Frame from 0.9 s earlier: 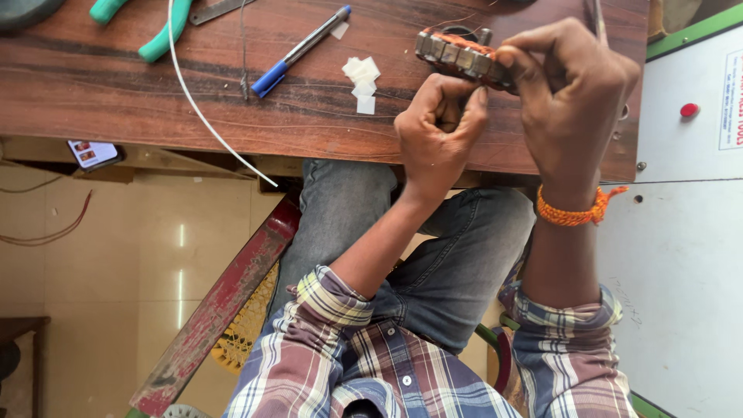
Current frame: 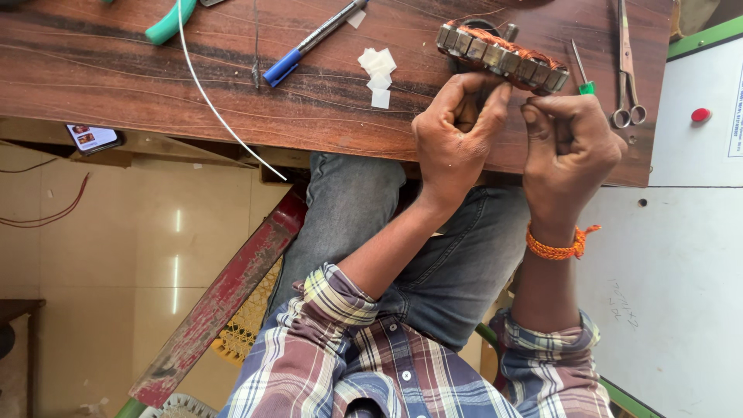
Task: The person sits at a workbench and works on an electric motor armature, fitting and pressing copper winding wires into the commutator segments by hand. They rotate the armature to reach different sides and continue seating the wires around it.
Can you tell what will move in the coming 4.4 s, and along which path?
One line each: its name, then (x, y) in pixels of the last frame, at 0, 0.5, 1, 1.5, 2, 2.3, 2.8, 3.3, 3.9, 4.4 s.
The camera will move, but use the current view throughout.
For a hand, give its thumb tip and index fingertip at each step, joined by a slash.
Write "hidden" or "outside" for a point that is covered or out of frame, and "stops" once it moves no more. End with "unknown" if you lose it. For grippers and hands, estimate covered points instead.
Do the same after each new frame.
left hand: (504, 88)/(498, 83) (505, 102)/(515, 86) (505, 100)/(496, 98) (509, 89)/(500, 93) (512, 94)/(505, 94) (509, 90)/(502, 92) (518, 115)/(520, 105) (504, 93)/(495, 99) (505, 88)/(497, 92) (510, 115)/(529, 92)
right hand: (528, 99)/(539, 115) (516, 121)/(520, 124) (527, 111)/(537, 118) (543, 18)/(559, 23) (555, 88)/(566, 109) (519, 103)/(531, 116) (532, 127)/(542, 132) (542, 31)/(554, 40) (560, 83)/(574, 100) (528, 114)/(534, 123)

